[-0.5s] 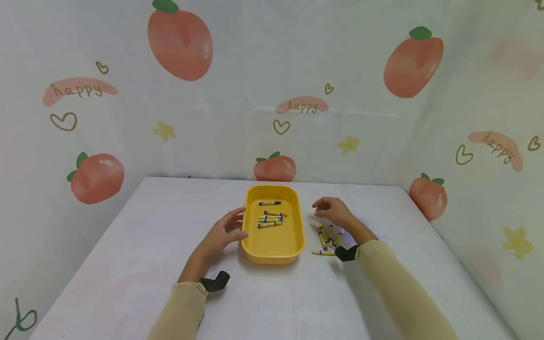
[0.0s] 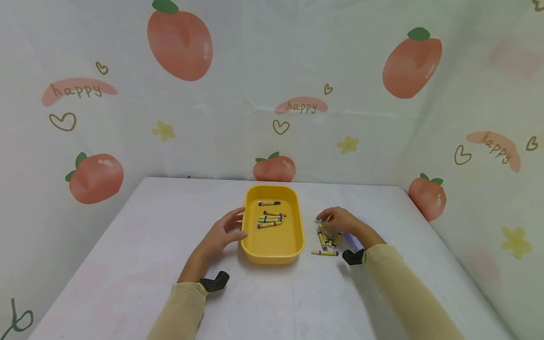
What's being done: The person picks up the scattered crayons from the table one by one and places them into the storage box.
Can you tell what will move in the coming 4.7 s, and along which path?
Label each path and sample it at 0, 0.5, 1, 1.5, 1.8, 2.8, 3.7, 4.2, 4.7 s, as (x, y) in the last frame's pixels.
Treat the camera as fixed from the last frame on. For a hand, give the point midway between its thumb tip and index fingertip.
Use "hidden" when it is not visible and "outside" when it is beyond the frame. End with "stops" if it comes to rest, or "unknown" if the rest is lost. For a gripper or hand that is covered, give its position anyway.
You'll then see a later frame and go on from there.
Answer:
yellow crayon with paper wrapper: (322, 231) (322, 231) (322, 228) (323, 227) (322, 220) (302, 199) (282, 194) (273, 212) (273, 212)
right hand: (317, 225) (319, 229) (319, 228) (318, 225) (317, 217) (297, 194) (275, 191) (275, 191) (286, 190)

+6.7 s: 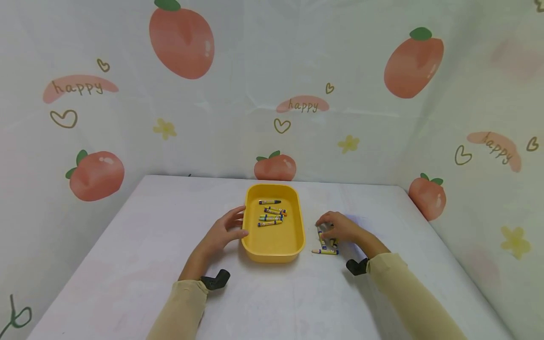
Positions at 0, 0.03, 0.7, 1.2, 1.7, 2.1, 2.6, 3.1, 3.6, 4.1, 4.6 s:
gray crayon with yellow wrapper: (321, 239) (321, 239) (322, 238) (320, 236) (317, 227) (314, 211) (294, 206) (279, 212) (276, 218) (271, 226) (272, 235)
right hand: (316, 232) (316, 233) (317, 232) (315, 232) (311, 221) (308, 209) (288, 206) (274, 214) (268, 219) (264, 219) (267, 214)

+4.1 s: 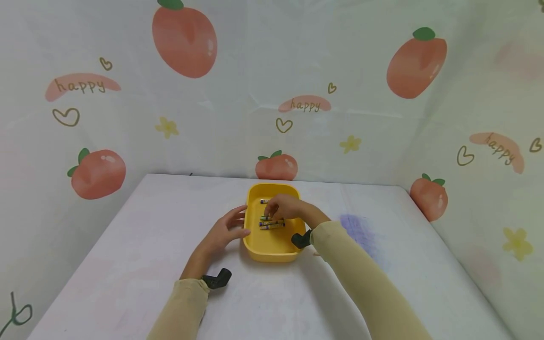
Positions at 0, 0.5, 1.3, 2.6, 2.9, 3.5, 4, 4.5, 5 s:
peach crayon with yellow wrapper: (325, 253) (325, 253) (325, 253) (325, 253) (327, 252) (324, 249) (324, 231) (317, 218) (307, 209)
right hand: (266, 219) (269, 213) (295, 214) (318, 247) (321, 251) (320, 249) (318, 229) (311, 215) (300, 202)

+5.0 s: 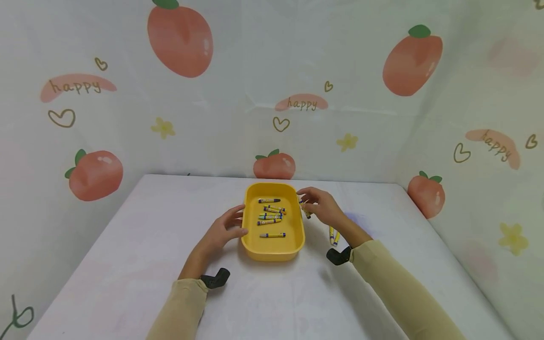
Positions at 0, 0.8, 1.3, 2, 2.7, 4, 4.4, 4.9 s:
peach crayon with yellow wrapper: (304, 208) (284, 210) (277, 219) (272, 227) stops
right hand: (298, 201) (273, 208) (266, 217) (268, 214) (288, 203) (320, 218) stops

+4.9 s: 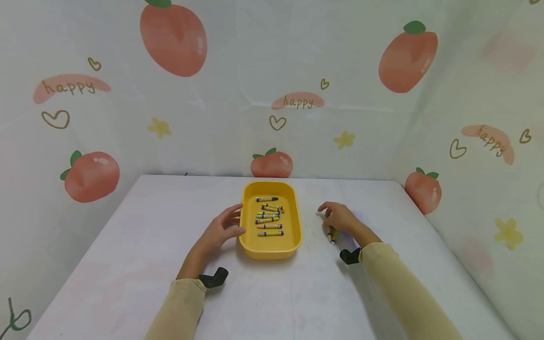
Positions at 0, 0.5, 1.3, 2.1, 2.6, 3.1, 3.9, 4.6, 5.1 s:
dark-tipped crayon with yellow wrapper: (328, 231) (325, 224) (318, 222) (311, 211) (306, 204) (295, 195) (275, 201) (266, 213) (262, 218)
right hand: (319, 219) (317, 213) (311, 218) (308, 207) (302, 197) (289, 189) (268, 198) (259, 215) (257, 218)

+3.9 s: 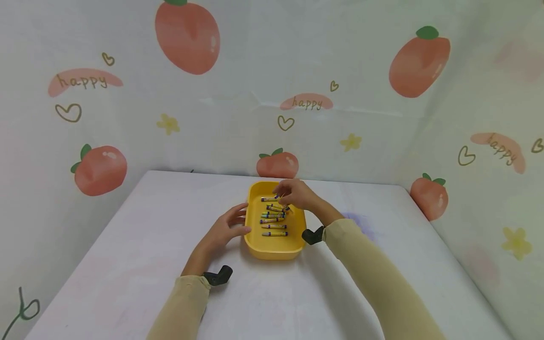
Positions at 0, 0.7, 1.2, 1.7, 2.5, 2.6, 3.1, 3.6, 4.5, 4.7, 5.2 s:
dark-tipped crayon with yellow wrapper: (281, 201) (272, 213) (268, 218) (269, 219) stops
right hand: (274, 198) (265, 215) (263, 217) (262, 221) (263, 220) (264, 218) (275, 208) (295, 206) (328, 225) (333, 229) (337, 233)

